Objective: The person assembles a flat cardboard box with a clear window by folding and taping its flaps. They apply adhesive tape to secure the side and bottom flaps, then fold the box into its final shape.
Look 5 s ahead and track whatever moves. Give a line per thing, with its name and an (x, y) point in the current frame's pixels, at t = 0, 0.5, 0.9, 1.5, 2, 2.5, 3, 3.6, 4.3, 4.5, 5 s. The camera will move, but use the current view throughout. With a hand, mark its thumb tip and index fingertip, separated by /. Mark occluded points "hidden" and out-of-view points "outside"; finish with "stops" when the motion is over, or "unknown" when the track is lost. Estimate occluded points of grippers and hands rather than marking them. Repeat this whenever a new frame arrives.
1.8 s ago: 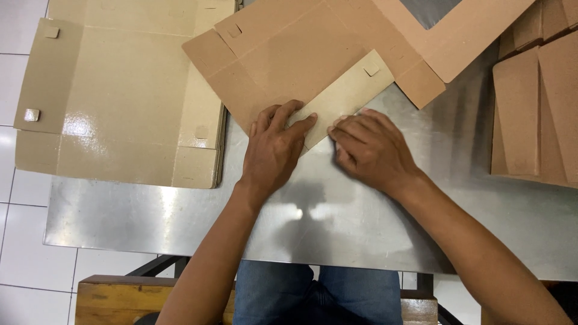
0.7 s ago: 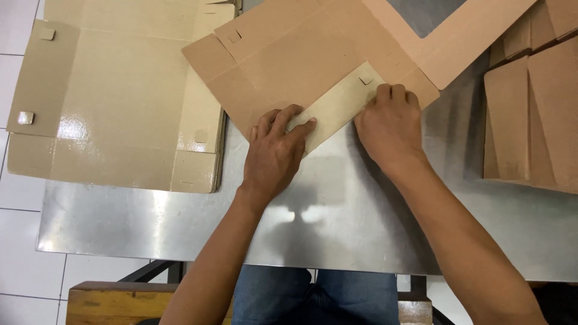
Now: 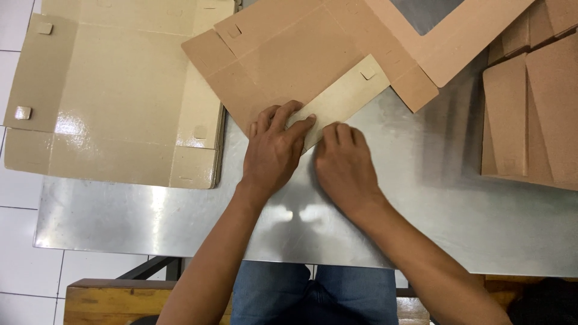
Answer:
brown cardboard box blank with clear window: (359, 30) (359, 29) (360, 31) (360, 29) (368, 32) (373, 32) (336, 40) (299, 66) stops
left hand: (302, 132)/(312, 122) (303, 132)/(313, 121) (300, 133)/(312, 122) (302, 132)/(313, 122) (304, 131)/(292, 110) (300, 138)/(250, 111) (236, 132)/(214, 80) (154, 157)/(100, 134) (318, 154)/(308, 119) (300, 128)/(305, 121) (295, 124)/(304, 116)
right hand: (326, 151)/(328, 143) (339, 147)/(331, 133) (369, 113)/(376, 84) (314, 161)/(321, 128) (325, 175)/(309, 158) (355, 128)/(366, 91) (318, 163)/(327, 115) (285, 177)/(290, 131) (362, 137)/(344, 121) (364, 139)/(346, 123) (355, 146)/(344, 124)

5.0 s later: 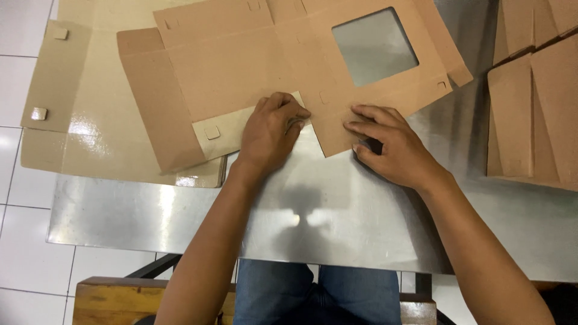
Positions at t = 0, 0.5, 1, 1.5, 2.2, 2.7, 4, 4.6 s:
left hand: (298, 125)/(306, 117) (308, 123)/(308, 118) (324, 132)/(317, 125) (319, 118)/(309, 121) (314, 113)/(316, 102) (310, 114)/(313, 102) (315, 120)/(311, 97) (308, 110)/(313, 103)
right hand: (357, 147)/(346, 125) (349, 152)/(343, 124) (346, 118)/(342, 120) (340, 109)/(349, 65) (333, 134)/(324, 128) (344, 131)/(329, 123) (334, 118)/(350, 95) (306, 120)/(343, 93)

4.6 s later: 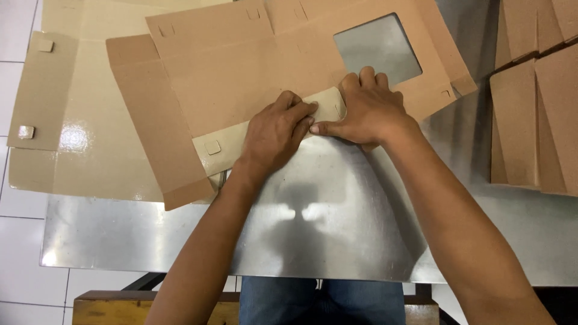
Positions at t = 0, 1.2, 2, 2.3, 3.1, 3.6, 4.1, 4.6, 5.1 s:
brown cardboard box blank with clear window: (303, 76) (301, 78) (295, 88) (293, 95) stops
left hand: (310, 120)/(314, 113) (305, 124)/(310, 113) (353, 174)/(341, 141) (335, 193)/(337, 154) (297, 162)/(329, 140) (321, 167)/(328, 156) (328, 159)/(328, 154) (330, 140)/(311, 149) (326, 141)/(321, 119)
right hand: (308, 131)/(345, 101) (390, 102)/(389, 96) (421, 166)/(409, 126) (393, 186)/(400, 139) (435, 129)/(449, 94) (448, 139)/(429, 127) (406, 156)/(402, 146) (390, 136)/(395, 142) (385, 139)/(399, 112)

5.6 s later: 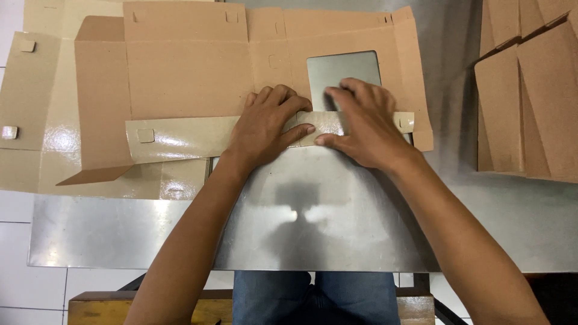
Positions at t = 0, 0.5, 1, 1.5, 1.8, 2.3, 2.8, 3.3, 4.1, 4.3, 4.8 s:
left hand: (311, 128)/(309, 109) (310, 130)/(309, 110) (310, 130)/(307, 110) (310, 130)/(308, 110) (309, 130)/(307, 114) (311, 130)/(309, 111) (312, 130)/(311, 110) (310, 129)/(307, 113) (353, 149)/(371, 140) (389, 161)/(401, 141) (406, 157)/(402, 139)
right hand: (318, 142)/(328, 93) (299, 146)/(311, 92) (334, 141)/(353, 82) (379, 135)/(408, 78) (399, 136)/(429, 63) (292, 147)/(318, 87) (308, 144)/(328, 77) (376, 136)/(409, 65) (405, 158)/(424, 123) (418, 160)/(420, 129) (420, 143)/(417, 137)

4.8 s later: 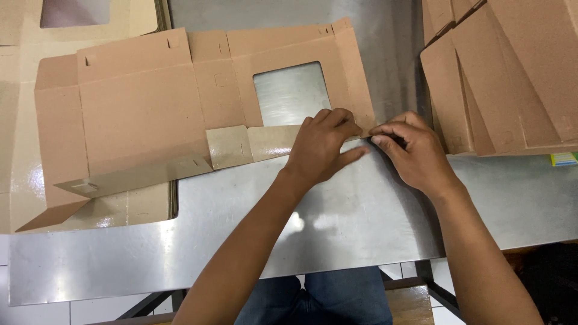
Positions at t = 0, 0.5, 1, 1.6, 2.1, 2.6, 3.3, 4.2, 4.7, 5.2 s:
brown cardboard box blank with clear window: (221, 101) (220, 101) (220, 101) (220, 101) (221, 102) (219, 105) (221, 108) (274, 121) (269, 91) (237, 60)
left hand: (364, 151)/(359, 134) (359, 131)/(363, 123) (357, 129)/(364, 126) (356, 130)/(362, 128) (354, 129)/(361, 128) (321, 145)/(347, 136) (255, 166)/(260, 135) (346, 137)/(339, 142) (146, 72)/(118, 57) (205, 179)/(219, 166)
right hand: (375, 136)/(372, 130) (366, 131)/(381, 118) (368, 135)/(383, 117) (360, 134)/(382, 116) (362, 136)/(383, 117) (368, 131)/(385, 121) (369, 131)/(388, 106) (365, 106)/(350, 104) (343, 59)/(341, 62) unknown

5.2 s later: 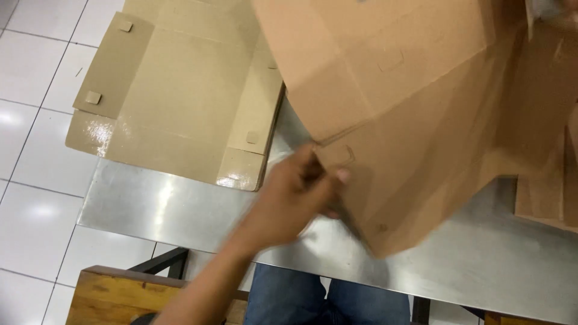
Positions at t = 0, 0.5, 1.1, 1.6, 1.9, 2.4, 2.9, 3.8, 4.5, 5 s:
brown cardboard box blank with clear window: (420, 77) (376, 105) (367, 113) (370, 109) (380, 115) (379, 98) (378, 100) (378, 102) stops
left hand: (344, 171)/(346, 162) (429, 226)/(427, 215) (253, 213)/(261, 184) (263, 202)/(264, 185) (272, 209)/(273, 193) (297, 206)/(299, 202) (295, 195)/(300, 185) (295, 194)/(299, 187) (297, 197)/(307, 197) (334, 212)/(314, 204)

